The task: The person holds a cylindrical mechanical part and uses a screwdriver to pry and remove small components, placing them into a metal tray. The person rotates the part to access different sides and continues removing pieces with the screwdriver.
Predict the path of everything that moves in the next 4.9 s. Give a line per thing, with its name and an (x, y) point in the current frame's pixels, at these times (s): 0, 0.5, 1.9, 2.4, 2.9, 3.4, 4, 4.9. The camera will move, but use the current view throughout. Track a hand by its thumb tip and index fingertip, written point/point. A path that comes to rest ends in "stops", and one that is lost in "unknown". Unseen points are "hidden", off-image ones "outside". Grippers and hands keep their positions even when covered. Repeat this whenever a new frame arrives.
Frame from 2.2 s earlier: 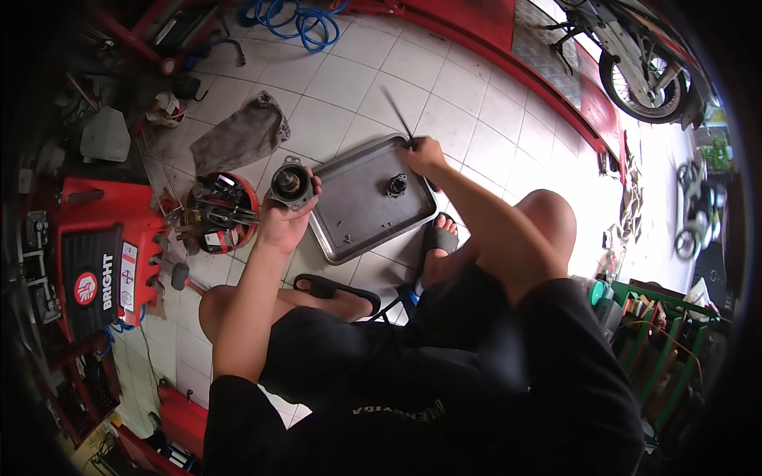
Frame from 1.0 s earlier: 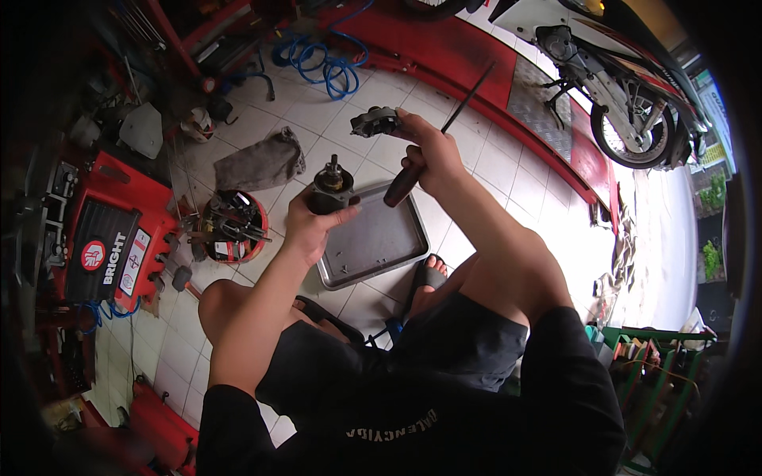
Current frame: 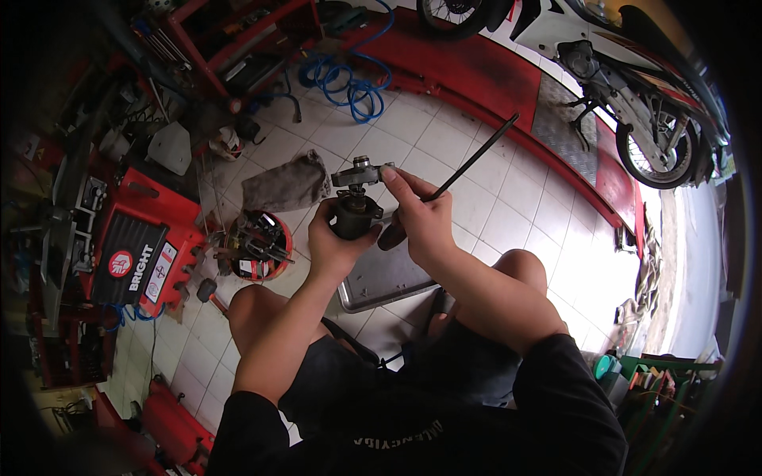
dark cylindrical starter motor body: (354, 217) (345, 217) (340, 230) (356, 238) (343, 230) (335, 236) (320, 236) (334, 243)
grey metal motor end cap: (360, 175) (353, 181) (358, 217) (374, 222) (360, 222) (356, 219) (345, 222) (353, 234)
long screwdriver with dark red handle: (439, 192) (446, 206) (456, 216) (440, 246) (436, 235) (391, 211) (367, 209) (371, 201)
left hand: (375, 229)/(350, 205) (370, 221)/(340, 197) (373, 249)/(350, 203) (390, 253)/(368, 205) (368, 247)/(349, 206) (368, 251)/(346, 213) (343, 240)/(319, 214) (349, 247)/(332, 225)
right hand: (388, 171)/(386, 174) (380, 193)/(385, 179) (379, 265)/(373, 174) (377, 263)/(352, 187) (390, 255)/(351, 192) (369, 254)/(352, 196) (352, 257)/(350, 200) (347, 262)/(372, 225)

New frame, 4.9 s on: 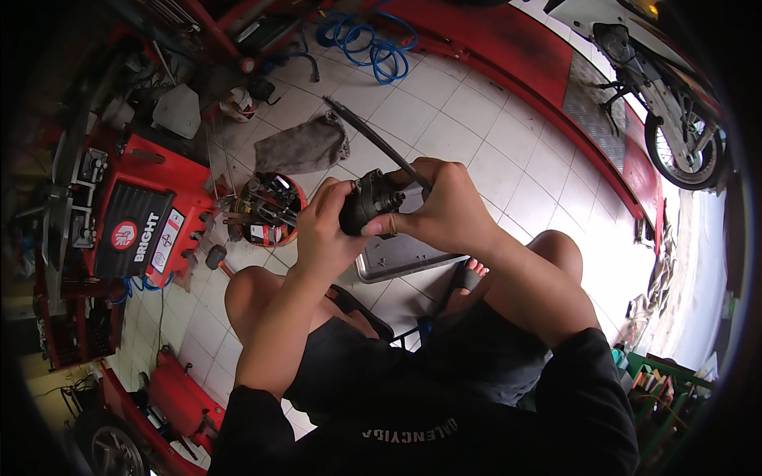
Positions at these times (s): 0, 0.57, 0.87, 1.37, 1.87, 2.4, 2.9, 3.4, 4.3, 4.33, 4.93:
dark cylindrical starter motor body: (357, 211) (368, 221) (369, 222) (366, 209) (372, 213) (363, 204) (358, 204) (358, 204) (336, 188) (331, 187) (290, 192)
grey metal motor end cap: (380, 201) (387, 219) (383, 217) (372, 191) (382, 197) (387, 196) (383, 199) (383, 200) (323, 158) (320, 158) (268, 172)
long screwdriver with dark red handle: (402, 164) (384, 187) (440, 203) (438, 199) (443, 188) (435, 207) (450, 217) (444, 214) (460, 158) (455, 168) (415, 253)
left hand: (373, 216)/(355, 190) (392, 240)/(377, 197) (406, 252)/(394, 209) (398, 235)/(390, 192) (405, 241)/(392, 198) (375, 206)/(362, 176) (365, 202)/(355, 178) (363, 202)/(354, 180) (310, 173)/(347, 162) (296, 166)/(343, 160) (248, 166)/(291, 164)
right hand: (373, 234)/(402, 192) (390, 206)/(426, 190) (426, 205)/(405, 156) (422, 192)/(408, 163) (413, 222)/(410, 184) (415, 233)/(404, 167) (405, 239)/(401, 169) (405, 240)/(399, 170) (433, 169)/(435, 171) (430, 182)/(435, 187) (412, 268)/(415, 265)

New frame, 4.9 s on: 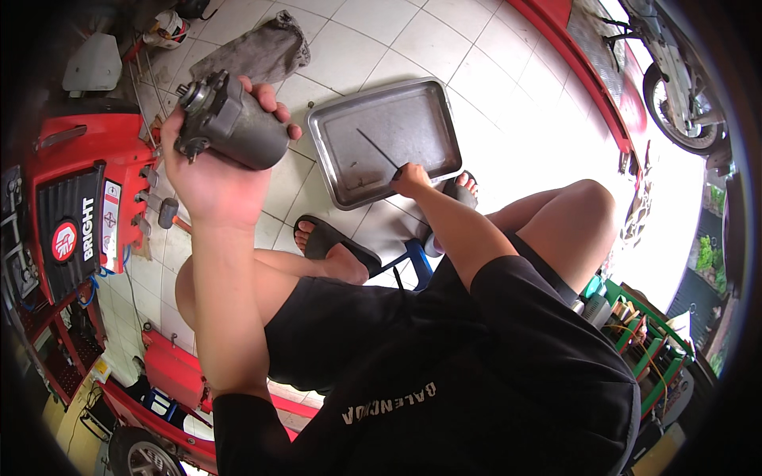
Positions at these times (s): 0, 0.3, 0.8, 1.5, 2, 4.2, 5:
dark cylindrical starter motor body: (245, 131) (256, 112) (277, 122) (368, 147) (408, 188) (260, 171) (272, 166)
grey metal motor end cap: (205, 108) (218, 89) (281, 102) (352, 79) (375, 105) (244, 109) (245, 110)
long screwdriver with dark red handle: (395, 167) (373, 156) (377, 149) (512, 79) (590, 150) (416, 38) (405, 61)
small metal screw: hidden hidden hidden (441, 85) (519, 149) (282, 111) (283, 114)
left hand: (170, 108)/(242, 86) (193, 86)/(258, 68) (244, 97)/(278, 82) (260, 90)/(388, 82) (271, 159)/(403, 103) (192, 126)/(262, 106) (195, 117)/(257, 105)
right hand: (395, 184)/(396, 180) (356, 169)/(370, 167) (360, 164)/(376, 163) (448, 95)/(449, 87) (516, 165)/(525, 149) (303, 111)/(302, 99) (307, 114)/(307, 109)

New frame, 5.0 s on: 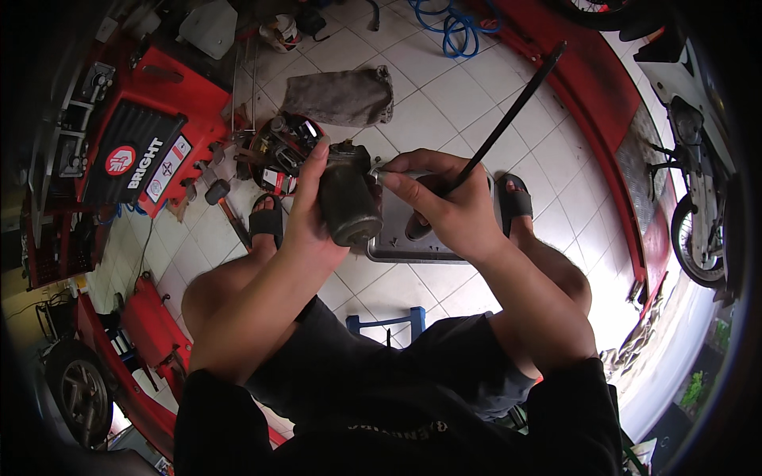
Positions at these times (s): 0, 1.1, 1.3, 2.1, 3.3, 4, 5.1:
dark cylindrical starter motor body: (349, 205) (344, 213) (344, 213) (345, 207) (362, 214) (364, 212) (358, 209)
grey metal motor end cap: (346, 156) (342, 163) (341, 162) (347, 159) (360, 162) (361, 164) (354, 163)
long screwdriver with dark red handle: (467, 170) (463, 217) (469, 210) (462, 176) (456, 181) (449, 181) (442, 179)
left hand: (310, 143)/(355, 156) (303, 155)/(353, 162) (300, 155)/(349, 160) (310, 156)/(347, 161) (320, 166)/(358, 160) (323, 169)/(365, 167) (316, 168)/(354, 169)
right hand: (391, 182)/(390, 177) (374, 196)/(382, 185) (375, 194)/(384, 185) (378, 183)/(380, 180) (392, 180)/(384, 187) (387, 184)/(384, 201) (381, 180)/(385, 202)

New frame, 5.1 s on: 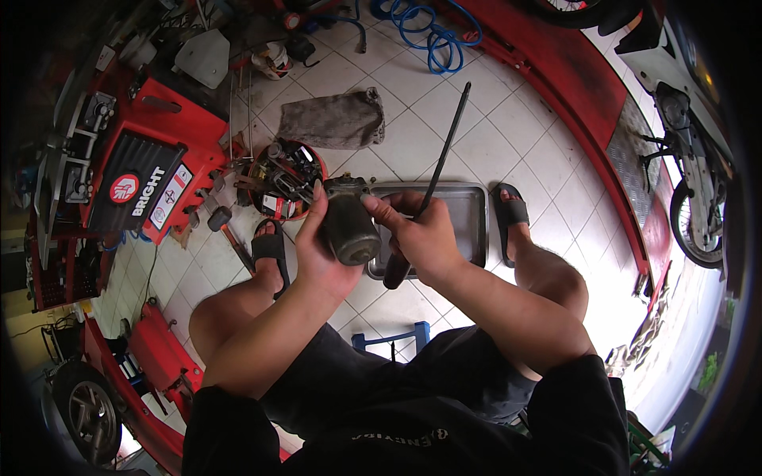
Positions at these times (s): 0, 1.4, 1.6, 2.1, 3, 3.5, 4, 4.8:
dark cylindrical starter motor body: (352, 227) (355, 227) (354, 227) (312, 205) (277, 193) (287, 193) (290, 194) (288, 201)
grey metal motor end cap: (346, 184) (350, 184) (349, 184) (305, 163) (264, 153) (271, 154) (276, 155) (274, 159)
long screwdriver with dark red handle: (430, 193) (425, 194) (425, 193) (419, 175) (371, 255) (375, 258) (386, 249) (373, 255)
small metal screw: (366, 196) (368, 194) (367, 193) (328, 172) (292, 163) (300, 168) stops
left hand: (311, 191)/(346, 189) (313, 189)/(349, 189) (312, 189)/(348, 189) (273, 169)/(305, 161) (232, 164)/(265, 149) (247, 165)/(272, 150) (255, 157)/(277, 147) (249, 166)/(274, 148)
right hand: (372, 198)/(378, 219) (374, 196)/(375, 217) (375, 195)/(375, 216) (409, 179)/(397, 186) (372, 264)/(369, 286) (372, 261)/(364, 284) (376, 262)/(382, 266) (361, 259)/(367, 257)

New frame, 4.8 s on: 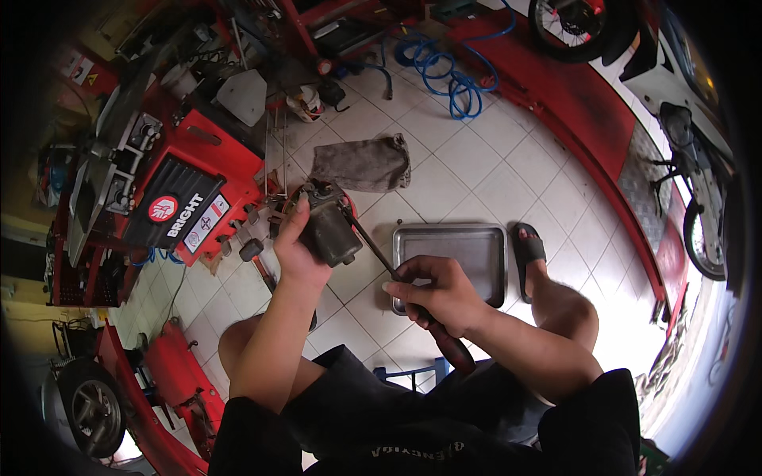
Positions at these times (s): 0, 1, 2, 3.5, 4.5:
dark cylindrical starter motor body: (330, 233) (336, 238) (341, 243) (350, 246) (355, 248)
grey metal motor end cap: (319, 196) (331, 199) (335, 205) (350, 207) (354, 210)
long screwdriver with dark red handle: (402, 283) (407, 286) (403, 295) (410, 298) (417, 294)
small metal screw: (344, 207) (352, 215) (353, 216) (366, 216) (370, 219)
left hand: (298, 200)/(319, 187) (304, 203)/(327, 188) (323, 209)/(333, 194) (325, 207)/(348, 195) (330, 210)/(349, 198)
right hand: (392, 286)/(397, 285) (398, 278)/(393, 279) (386, 278)/(385, 285) (398, 280)/(393, 267) (398, 272)/(396, 259)

